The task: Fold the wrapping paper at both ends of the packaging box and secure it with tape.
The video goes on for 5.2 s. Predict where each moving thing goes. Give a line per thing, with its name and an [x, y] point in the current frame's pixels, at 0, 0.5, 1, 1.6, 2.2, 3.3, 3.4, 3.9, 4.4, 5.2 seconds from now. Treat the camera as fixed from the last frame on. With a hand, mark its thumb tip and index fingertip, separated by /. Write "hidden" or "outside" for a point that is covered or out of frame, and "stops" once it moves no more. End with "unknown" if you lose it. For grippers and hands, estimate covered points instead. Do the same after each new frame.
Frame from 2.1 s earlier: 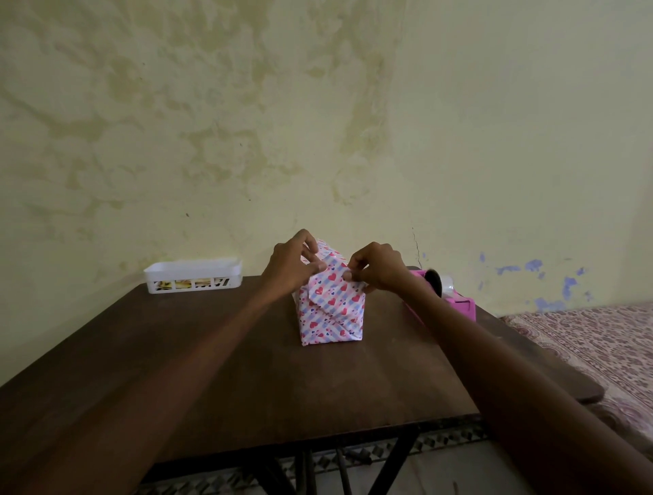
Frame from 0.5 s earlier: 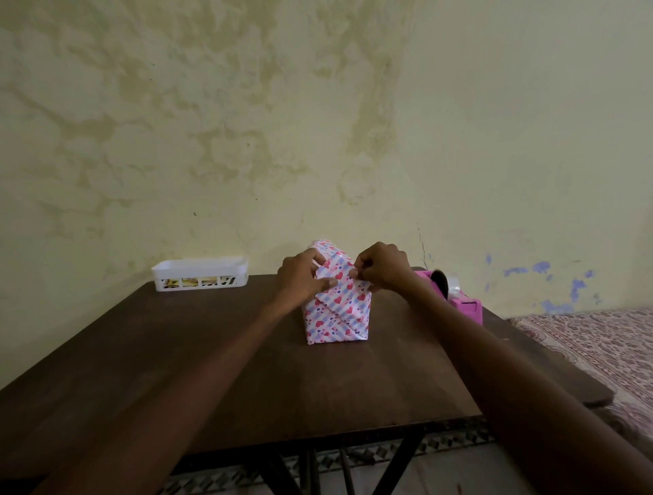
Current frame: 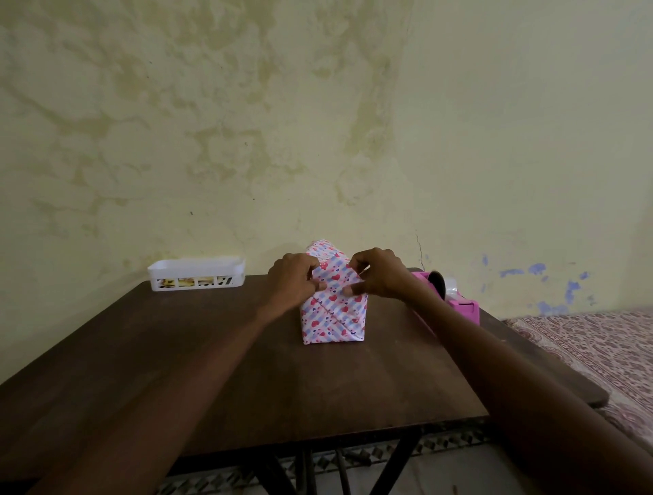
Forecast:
box wrapped in heart-patterned paper: [333, 298] [331, 297] [332, 295] [331, 293] [330, 292] [360, 294] [368, 294] [375, 293] stops
left hand: [326, 281]/[313, 278] [323, 280]/[312, 279] [319, 301]/[321, 276] [318, 297]/[314, 291] [330, 304]/[322, 273] [368, 309]/[343, 272] [374, 310]/[349, 272] [386, 311]/[357, 274] stops
right hand: [343, 291]/[352, 278] [342, 292]/[355, 282] [355, 289]/[345, 278] [347, 310]/[341, 290] [350, 321]/[339, 300] [376, 320]/[399, 266] [402, 302]/[411, 269] [465, 291]/[466, 307] [463, 302]/[462, 299] [472, 310]/[478, 316]

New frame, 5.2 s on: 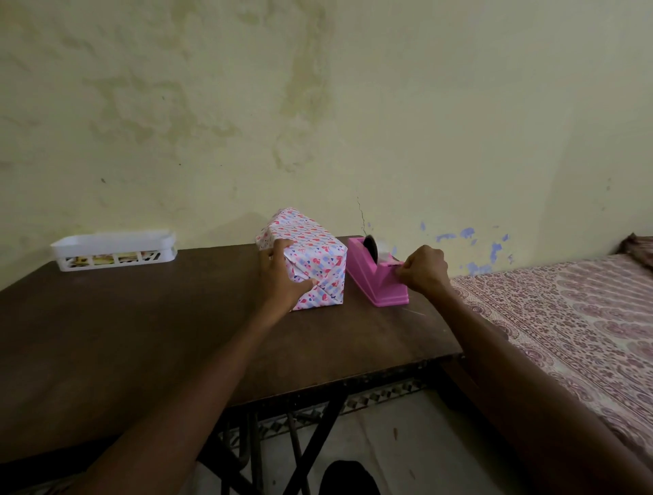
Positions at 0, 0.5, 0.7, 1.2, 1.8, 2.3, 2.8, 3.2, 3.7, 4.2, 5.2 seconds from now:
piece of clear tape: [393, 267] [376, 284] [335, 287] [316, 282] [312, 280] [312, 278] [311, 283] hidden hidden hidden hidden
left hand: [319, 274]/[287, 237] [318, 276]/[289, 240] [319, 276]/[290, 241] [319, 275]/[290, 241] [316, 274]/[290, 241] [315, 273]/[291, 239] [305, 277]/[290, 242] [310, 282]/[287, 237] [321, 280]/[283, 235] stops
right hand: [401, 271]/[407, 275] [380, 288]/[377, 290] [341, 287]/[340, 292] [320, 277]/[317, 279] [315, 273]/[315, 281] [313, 274]/[319, 283] [312, 274]/[328, 292] [310, 298]/[333, 289] [404, 246]/[410, 260] [385, 261]/[393, 264] [391, 285]/[390, 291]

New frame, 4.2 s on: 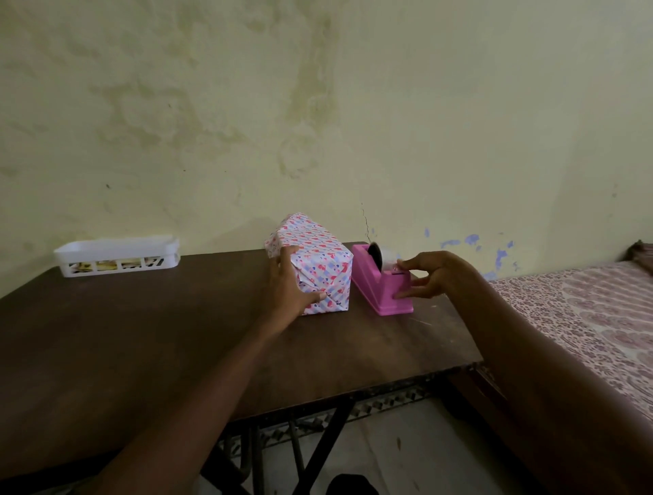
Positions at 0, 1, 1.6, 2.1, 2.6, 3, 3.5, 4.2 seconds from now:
piece of clear tape: hidden [395, 292] [326, 276] [324, 274] hidden hidden hidden hidden
left hand: [329, 289]/[291, 243] [329, 287]/[290, 243] [327, 284]/[292, 245] [317, 284]/[293, 247] [315, 284]/[292, 245] [318, 284]/[291, 246] stops
right hand: [391, 269]/[399, 272] [397, 295]/[396, 301] [327, 272]/[331, 287] [326, 271]/[345, 284] [320, 278]/[348, 260] [377, 263]/[374, 262] [396, 256]/[405, 270] [398, 272]/[396, 271]

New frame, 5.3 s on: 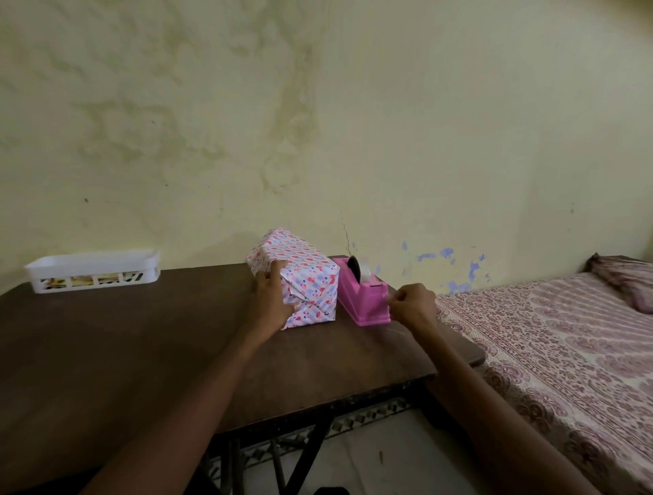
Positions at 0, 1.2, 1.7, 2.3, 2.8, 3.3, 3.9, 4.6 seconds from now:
box wrapped in heart-patterned paper: [300, 278] [296, 275] [295, 276] [297, 276] [298, 276] [292, 236] [267, 245] [276, 304]
piece of clear tape: [388, 299] [296, 292] [294, 291] hidden hidden hidden hidden hidden
left hand: [303, 301]/[282, 260] [284, 298]/[288, 261] [282, 299]/[287, 264] [299, 298]/[286, 260] [294, 295]/[287, 260] [286, 289]/[261, 268] [224, 255]/[243, 262] [228, 249]/[258, 266]
right hand: [394, 305]/[394, 310] [298, 288]/[303, 301] [290, 286]/[317, 286] [291, 298]/[330, 269] [303, 309]/[328, 256] [313, 277]/[327, 263] [318, 271]/[297, 271] [306, 250]/[305, 286]

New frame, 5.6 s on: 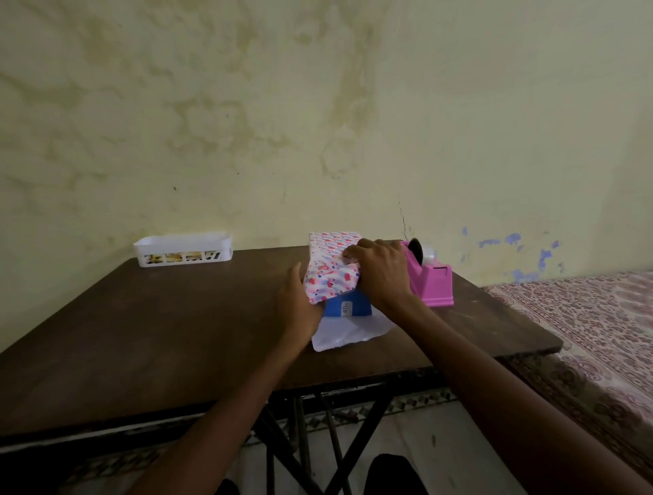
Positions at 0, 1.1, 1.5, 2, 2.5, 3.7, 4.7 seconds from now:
box wrapped in heart-patterned paper: [339, 286] [337, 280] [346, 279] [355, 279] [360, 281] [347, 283] [362, 288]
left hand: [331, 294]/[302, 264] [307, 282]/[298, 281] [318, 272]/[302, 236] [370, 268]/[356, 245] [371, 263]/[354, 242] [315, 296]/[317, 273] [347, 310]/[345, 275]
right hand: [350, 275]/[346, 252] [345, 271]/[346, 262] [362, 268]/[362, 247] [387, 269]/[388, 270] [383, 271]/[387, 268] [362, 290]/[344, 270] [381, 294]/[379, 274]

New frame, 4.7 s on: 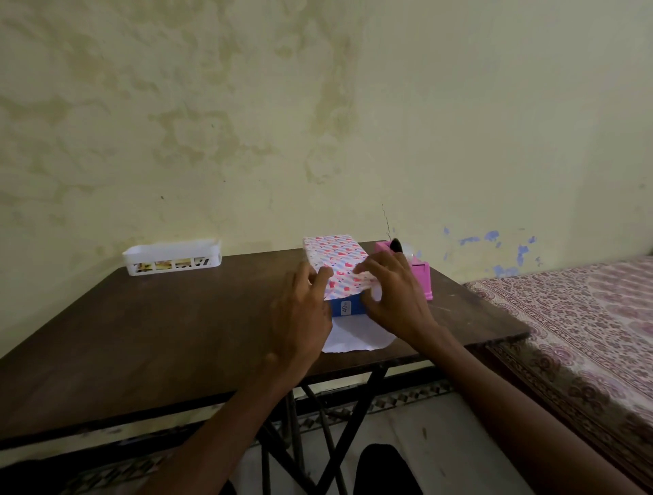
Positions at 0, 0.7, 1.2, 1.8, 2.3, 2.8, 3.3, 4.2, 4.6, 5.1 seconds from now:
box wrapped in heart-patterned paper: [344, 286] [294, 296] [278, 288] [305, 222] [311, 226] [311, 236] [297, 245] [310, 245] [318, 254] [324, 257]
left hand: [330, 307]/[327, 275] [239, 267]/[247, 269] [213, 234]/[223, 240] [260, 251]/[243, 238] [298, 242]/[280, 236] [305, 259]/[277, 245] [294, 259]/[267, 254] [301, 266]/[277, 258] [304, 270]/[277, 261] [316, 272]/[276, 247]
right hand: [362, 291]/[359, 272] [327, 291]/[279, 240] [303, 278]/[259, 230] [284, 245]/[349, 208] [333, 245]/[343, 242] [333, 261]/[347, 270] [327, 276]/[329, 260] [335, 271]/[338, 276] [336, 274]/[344, 281] [344, 274]/[354, 276]

